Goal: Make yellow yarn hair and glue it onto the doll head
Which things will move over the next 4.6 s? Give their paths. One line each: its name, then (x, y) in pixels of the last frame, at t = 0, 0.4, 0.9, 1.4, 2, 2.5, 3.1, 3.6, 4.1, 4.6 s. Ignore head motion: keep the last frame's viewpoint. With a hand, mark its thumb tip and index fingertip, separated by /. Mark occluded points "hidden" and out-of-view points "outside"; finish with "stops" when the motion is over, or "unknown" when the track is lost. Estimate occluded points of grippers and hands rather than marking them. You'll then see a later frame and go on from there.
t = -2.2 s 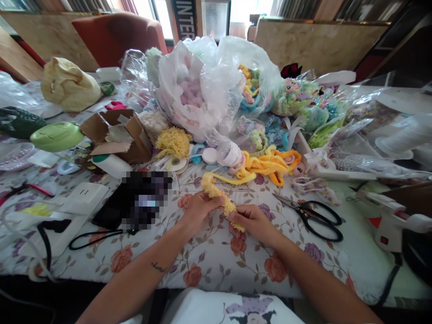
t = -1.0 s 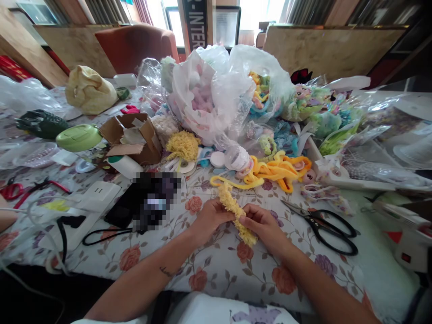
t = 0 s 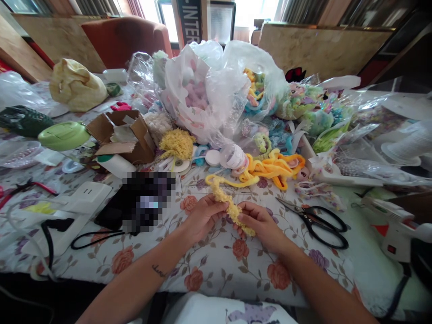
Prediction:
fuzzy yellow yarn strip: (231, 208) (229, 209) (232, 210) (222, 215) (227, 215) (234, 226) (229, 237) (227, 237) (211, 241) (211, 231)
left hand: (230, 203)/(228, 201) (231, 200)/(228, 201) (224, 194)/(220, 194) (209, 205)/(211, 202) (213, 212)/(209, 201) (226, 203)/(221, 190) (233, 215)/(232, 193) (237, 210)/(239, 218) (235, 212)/(237, 213) (231, 206)/(229, 208)
right hand: (238, 213)/(237, 216) (235, 216)/(236, 221) (238, 209)/(241, 214) (241, 221)/(238, 211) (248, 223)/(243, 216) (238, 225)/(234, 216) (241, 211)/(238, 208) (243, 209)/(240, 209) (242, 211)/(239, 209) (259, 201)/(258, 201)

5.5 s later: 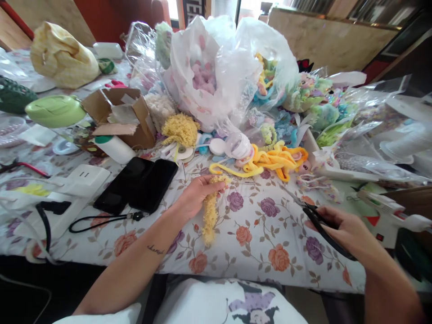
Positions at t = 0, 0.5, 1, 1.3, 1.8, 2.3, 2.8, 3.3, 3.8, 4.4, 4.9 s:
black-handled scissors: (314, 216) (261, 217) (258, 217) (257, 216) (257, 219) (259, 219) (259, 220) (262, 223) stops
left hand: (228, 184)/(226, 186) (226, 183)/(226, 186) (230, 186)/(226, 192) (230, 187)/(227, 191) (231, 190)/(226, 194) (230, 192)/(228, 194) (231, 192)/(226, 197) (233, 192)/(231, 196) (233, 191)/(232, 193) (234, 193)/(235, 192) (232, 189)/(234, 198)
right hand: (307, 222)/(310, 219) (262, 224)/(267, 226) (257, 226)/(265, 227) (258, 224)/(264, 227) (260, 226)/(259, 230) (260, 226)/(267, 231) (256, 228)/(262, 234) (253, 230)/(260, 236) (258, 234)/(269, 240) (256, 232)/(257, 240) (257, 232)/(260, 240)

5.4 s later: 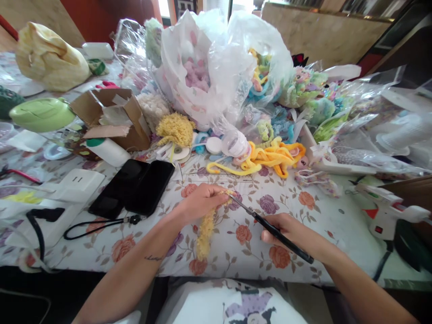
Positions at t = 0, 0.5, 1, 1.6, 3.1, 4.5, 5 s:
fuzzy yellow yarn strip: (207, 224) (208, 222) (205, 221) (205, 219) (205, 221) (205, 217) (206, 214)
black-handled scissors: (266, 224) (265, 223) (261, 223) (263, 224) (266, 230) (287, 215) (290, 191)
left hand: (230, 196)/(232, 201) (231, 194)/(231, 189) (227, 190)/(223, 194) (228, 192)/(224, 194) (232, 199)/(227, 200) (229, 194)/(227, 191) (228, 190)/(224, 191)
right hand: (257, 235)/(270, 241) (257, 234)/(270, 237) (254, 233)/(261, 240) (255, 239)/(267, 240) (256, 241)/(272, 246) (276, 220)/(283, 223) (293, 197)/(291, 187)

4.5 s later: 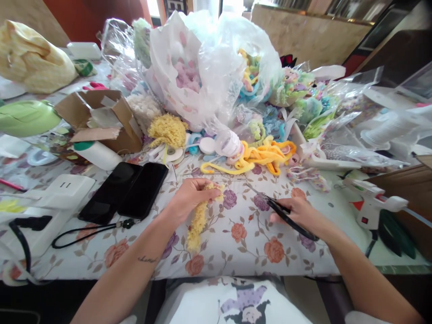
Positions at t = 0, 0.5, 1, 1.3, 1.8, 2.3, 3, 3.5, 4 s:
fuzzy yellow yarn strip: (200, 217) (202, 215) (204, 218) (201, 216) (202, 216) (197, 241) (204, 213) stops
black-handled scissors: (280, 212) (283, 187) (287, 191) stops
left hand: (223, 194)/(221, 191) (222, 189)/(218, 190) (225, 191)/(222, 192) (226, 191)/(222, 191) (225, 192)/(223, 183) (238, 195)/(242, 180) (202, 150)/(209, 148) (80, 104)/(88, 90) (97, 111)/(97, 104)
right hand: (269, 216)/(276, 219) (285, 193)/(284, 184) (246, 209)/(246, 171) (216, 203)/(215, 178) (238, 183)/(238, 182) (247, 175)/(242, 179) (249, 171)/(239, 174) (247, 175)/(240, 175) (246, 176)/(240, 176)

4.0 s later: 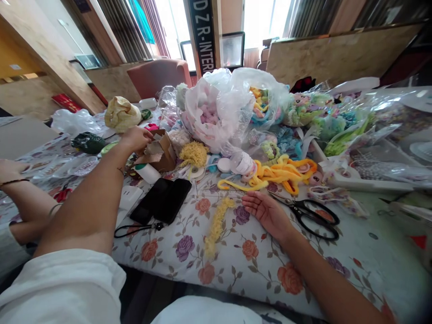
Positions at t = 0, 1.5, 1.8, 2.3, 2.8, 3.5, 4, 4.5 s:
fuzzy yellow yarn strip: (217, 224) (242, 203) (244, 208) (243, 211) (240, 218) (246, 205) (242, 213) (244, 214)
left hand: (150, 144)/(151, 139) (234, 192)/(236, 192) (232, 197)/(231, 196) (238, 207)/(237, 203) (243, 230)/(251, 207) (232, 203)/(232, 197) (226, 216)/(227, 211) (240, 211)/(245, 193)
right hand: (254, 192)/(248, 192) (247, 211)/(244, 201) (255, 213)/(256, 215) (248, 220)/(245, 206) (249, 224)/(250, 227) (256, 217)/(251, 200) (263, 208)/(261, 205) (252, 212)/(249, 208)

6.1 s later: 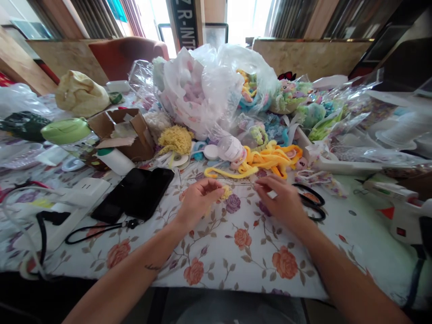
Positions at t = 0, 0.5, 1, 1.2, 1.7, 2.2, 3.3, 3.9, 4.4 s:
fuzzy yellow yarn strip: (224, 193) (203, 194) (211, 187) (220, 199) (223, 204) (219, 204) (209, 182) (211, 182) (213, 183)
black-handled scissors: (305, 199) (291, 196) (262, 184) (255, 186) (250, 192) (251, 195) (242, 211) stops
left hand: (225, 189)/(222, 189) (212, 178)/(205, 179) (216, 183)/(209, 176) (227, 199)/(229, 195) (230, 206)/(236, 200) (228, 203)/(230, 202) (213, 180)/(211, 181) (216, 183)/(213, 181) (215, 180)/(214, 183)
right hand: (261, 187)/(259, 187) (296, 203)/(303, 201) (255, 196)/(263, 204) (238, 202)/(253, 205) (245, 206)/(247, 202) (243, 207)/(255, 207) (243, 206)/(249, 239) (245, 206)/(250, 238) (240, 218)/(248, 244)

